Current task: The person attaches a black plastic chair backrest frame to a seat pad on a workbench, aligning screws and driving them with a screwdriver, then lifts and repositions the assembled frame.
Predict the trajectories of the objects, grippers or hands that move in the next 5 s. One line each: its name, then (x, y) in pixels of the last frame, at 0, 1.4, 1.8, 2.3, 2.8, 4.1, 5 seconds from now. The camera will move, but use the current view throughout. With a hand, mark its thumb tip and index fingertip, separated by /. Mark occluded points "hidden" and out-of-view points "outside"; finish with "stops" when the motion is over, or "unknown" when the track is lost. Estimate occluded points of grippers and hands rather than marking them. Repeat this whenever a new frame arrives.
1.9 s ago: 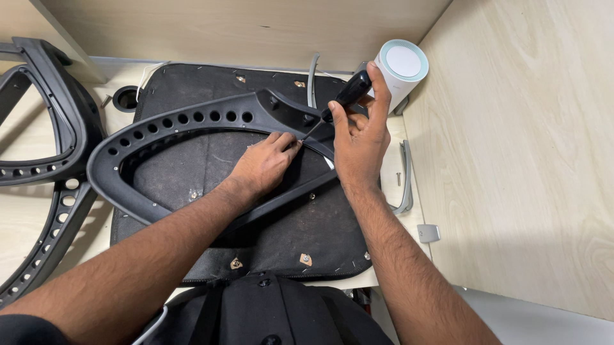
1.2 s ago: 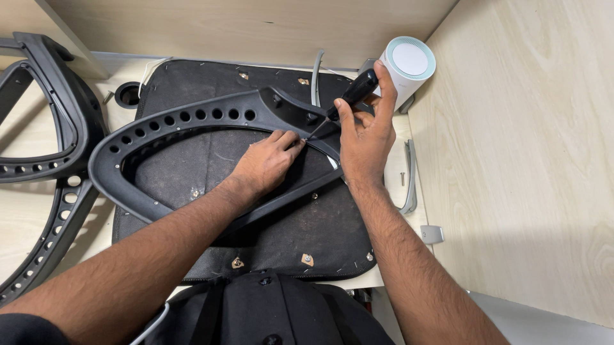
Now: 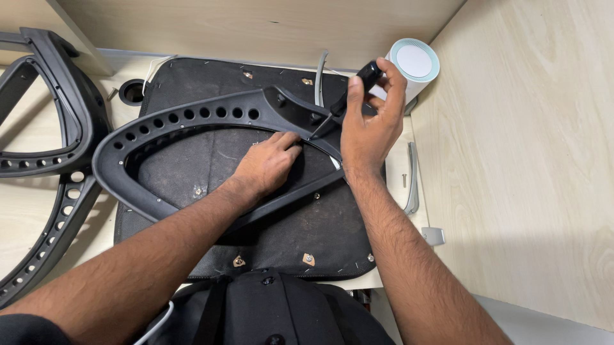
black-handled screwdriver: (347, 100) (348, 102) (343, 102) (341, 102) (334, 105) (333, 103) (322, 102)
right hand: (355, 84)/(380, 62) (358, 98)/(381, 76) (351, 96)/(372, 75) (349, 90)/(370, 72) (339, 97)/(358, 81) (346, 95)/(356, 76) (327, 89)/(338, 68)

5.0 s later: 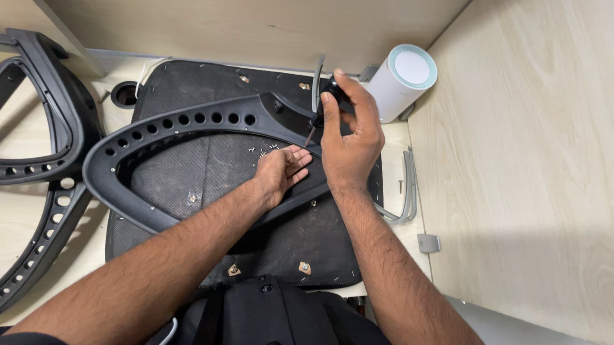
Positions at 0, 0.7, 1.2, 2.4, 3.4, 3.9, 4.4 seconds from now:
right hand: (326, 99)/(337, 78) (325, 99)/(343, 84) (324, 94)/(339, 79) (330, 100)/(343, 80) (340, 103)/(356, 81) (331, 105)/(345, 85) (340, 100)/(351, 81)

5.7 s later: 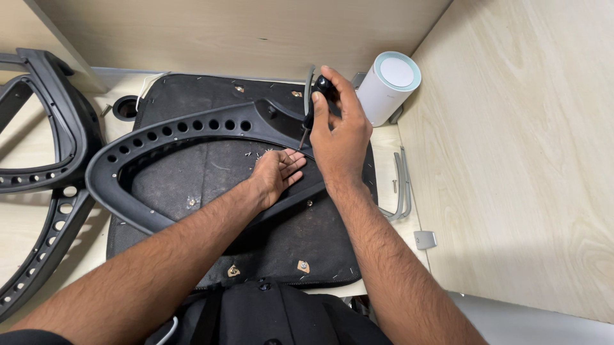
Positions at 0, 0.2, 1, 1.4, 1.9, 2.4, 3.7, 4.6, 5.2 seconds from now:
black-handled screwdriver: (313, 112) (314, 111) (311, 112) (313, 112) (321, 110) (389, 101) (348, 199) (330, 196) (342, 179)
black plastic chair frame with holes: (228, 116) (228, 116) (229, 115) (228, 115) (232, 114) (234, 114) (231, 116) (209, 110) (207, 116)
left hand: (286, 162)/(296, 152) (287, 162)/(296, 153) (286, 161)/(295, 152) (286, 161)/(293, 151) (288, 158)/(296, 150) (275, 158)/(286, 152) (166, 156)/(163, 121) (146, 150)/(138, 117) (198, 151)/(196, 121)
right hand: (316, 98)/(324, 71) (319, 99)/(327, 72) (312, 102)/(320, 74) (315, 103)/(325, 79) (318, 110)/(335, 81) (386, 96)/(415, 73) (332, 166)/(336, 176) (313, 159)/(320, 170) (331, 138)/(352, 147)

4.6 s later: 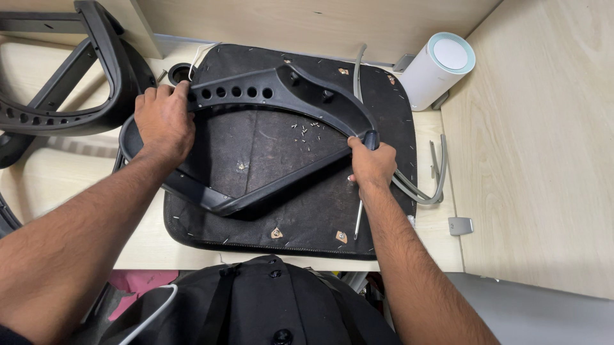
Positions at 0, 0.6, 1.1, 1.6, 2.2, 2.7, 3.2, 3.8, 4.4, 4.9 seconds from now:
black-handled screwdriver: (366, 182) (380, 166) (367, 119) (373, 121) (360, 120) (363, 124) (367, 122) (360, 121) (362, 125) (370, 124)
small silver screw: hidden hidden hidden hidden hidden hidden (288, 127) (296, 128) (298, 129) (305, 127)
left hand: (189, 119)/(184, 85) (238, 124)/(240, 93) (292, 151)/(295, 136) (295, 147)/(292, 139) (280, 146)/(281, 133) (287, 140)/(285, 133) (288, 126)/(290, 123) (290, 129)/(295, 126) (294, 129)/(299, 127) (317, 139)/(300, 104)
right hand: (352, 142)/(358, 154) (375, 121)/(394, 133) (402, 88)/(385, 94) (400, 89)/(385, 99) (389, 99)/(380, 104) (392, 102)/(383, 108) (403, 102)/(389, 109) (393, 103)/(383, 104) (396, 112)/(406, 101) (407, 111)/(419, 102)

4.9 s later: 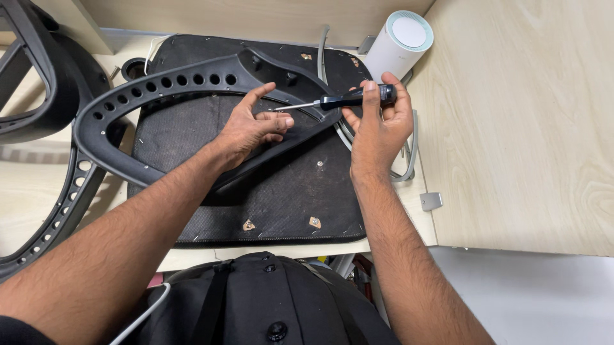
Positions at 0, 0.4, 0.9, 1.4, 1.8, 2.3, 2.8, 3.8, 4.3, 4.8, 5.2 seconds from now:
black-handled screwdriver: (337, 102) (352, 101) (352, 100) (350, 98) (350, 97) (367, 96) (367, 101) (361, 100) (359, 92) (359, 91) (363, 80)
small silver screw: (272, 109) (285, 105) (284, 104) (283, 100) (284, 100) (325, 114) (326, 120) (323, 121) (323, 120) (324, 119) hidden
left hand: (287, 122)/(268, 88) (279, 106)/(283, 100) (276, 102)/(283, 107) (278, 99)/(283, 105) (276, 98)/(284, 102) (296, 118)/(298, 123) (293, 135)/(316, 114) (294, 136)/(315, 119) (295, 136)/(316, 119) (304, 132)/(320, 115) (371, 94)/(361, 61)
right hand: (371, 85)/(383, 76) (394, 86)/(401, 80) (393, 87)/(399, 81) (387, 90)/(400, 73) (386, 86)/(401, 72) (380, 83)/(407, 63) (377, 88)/(402, 70) (374, 86)/(396, 67) (367, 80)/(398, 61) (374, 67)/(398, 59) (379, 68)/(390, 58)

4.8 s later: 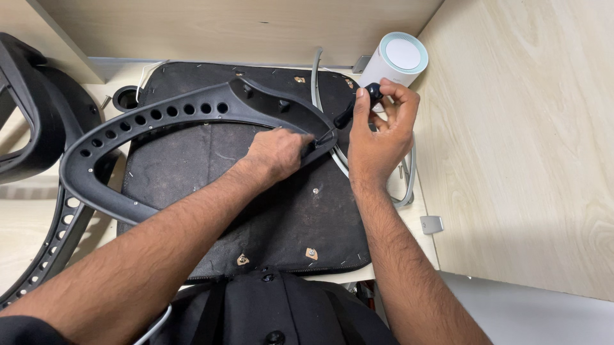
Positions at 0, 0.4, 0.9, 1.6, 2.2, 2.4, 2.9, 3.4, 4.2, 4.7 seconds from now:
black-handled screwdriver: (348, 115) (352, 104) (349, 101) (350, 104) (350, 103) (350, 99) (347, 98) (347, 97) (343, 101) (345, 95)
left hand: (298, 153)/(312, 135) (360, 117)/(349, 86) (356, 109)/(357, 74) (364, 110)/(361, 77) (357, 110)/(354, 83) (355, 107)/(355, 76) (355, 100)/(349, 79) (350, 106)/(348, 80) (355, 109)/(356, 78) (352, 106)/(355, 77)
right hand: (362, 92)/(384, 84) (367, 93)/(376, 84) (355, 97)/(367, 84) (357, 95)/(372, 84) (358, 99)/(371, 89) (358, 100)/(367, 83) (352, 97)/(364, 84) (355, 98)/(362, 83) (353, 91)/(363, 87) (347, 94)/(358, 85)

